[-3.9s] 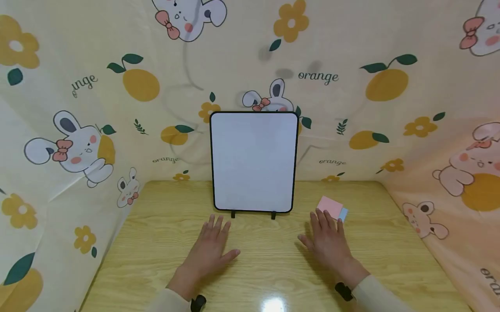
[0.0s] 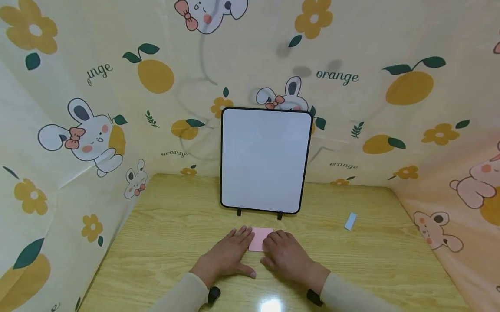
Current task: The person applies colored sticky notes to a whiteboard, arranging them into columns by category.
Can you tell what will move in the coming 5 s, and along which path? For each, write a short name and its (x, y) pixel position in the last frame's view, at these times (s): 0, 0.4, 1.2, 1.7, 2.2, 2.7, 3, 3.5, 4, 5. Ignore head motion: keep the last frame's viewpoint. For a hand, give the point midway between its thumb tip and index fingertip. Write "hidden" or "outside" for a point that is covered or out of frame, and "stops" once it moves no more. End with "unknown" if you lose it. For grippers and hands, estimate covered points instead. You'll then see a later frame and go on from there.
pink sticky note: hidden hidden hidden (259, 239) (259, 237) (258, 236) (258, 236) (258, 233) (258, 233) (258, 228)
right hand: (269, 254) (268, 251) (269, 247) (268, 247) (270, 246) (269, 243) (270, 242) (271, 237) (271, 237) (272, 225)

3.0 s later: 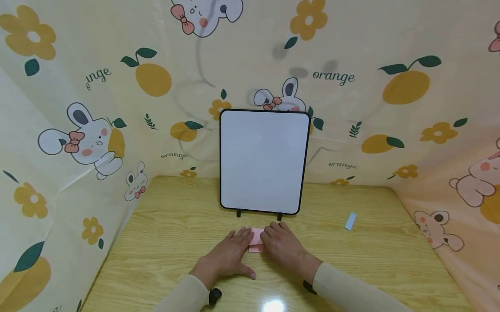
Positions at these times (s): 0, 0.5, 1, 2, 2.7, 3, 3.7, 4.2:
pink sticky note: (257, 237) (257, 234) (258, 233) (258, 229) (256, 225) (257, 223) (252, 164) (244, 143)
right hand: (270, 243) (271, 238) (271, 237) (271, 226) (270, 218) (271, 216) (265, 170) (258, 149)

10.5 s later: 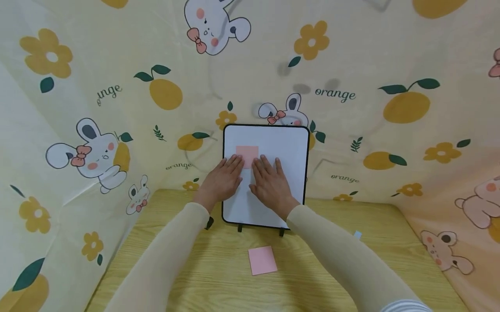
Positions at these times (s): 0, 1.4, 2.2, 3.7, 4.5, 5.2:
left hand: (247, 170) (252, 204) (261, 260) stops
right hand: (257, 174) (269, 203) (272, 248) (275, 262) stops

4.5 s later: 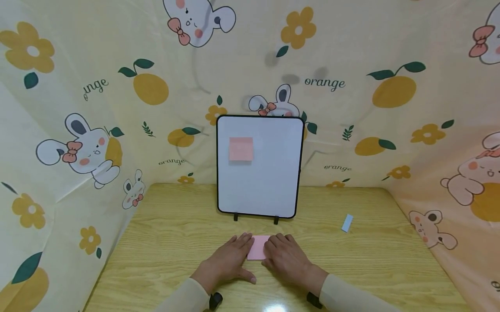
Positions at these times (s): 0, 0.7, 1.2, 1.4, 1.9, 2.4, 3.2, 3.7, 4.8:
pink sticky note: hidden (259, 246) (258, 244) (256, 245) (256, 243) (256, 242) (256, 241) (257, 239) (258, 231)
right hand: (271, 257) (271, 256) (270, 252) (269, 251) (270, 249) (270, 249) (271, 247) (271, 236) (272, 225)

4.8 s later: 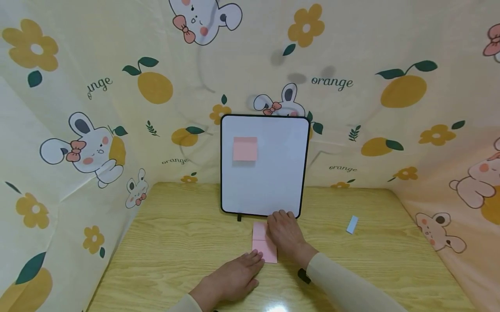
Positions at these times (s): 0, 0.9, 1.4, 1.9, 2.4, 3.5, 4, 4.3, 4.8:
pink sticky note: (262, 231) (263, 215) (260, 188) (248, 179) (244, 174) stops
left hand: (266, 272) (267, 272) (266, 272) (266, 272) (266, 273) (266, 273) (267, 273) (267, 273) (262, 248)
right hand: (276, 226) (277, 214) (273, 194) (260, 185) (257, 180) (250, 186) (249, 183) (254, 187) unknown

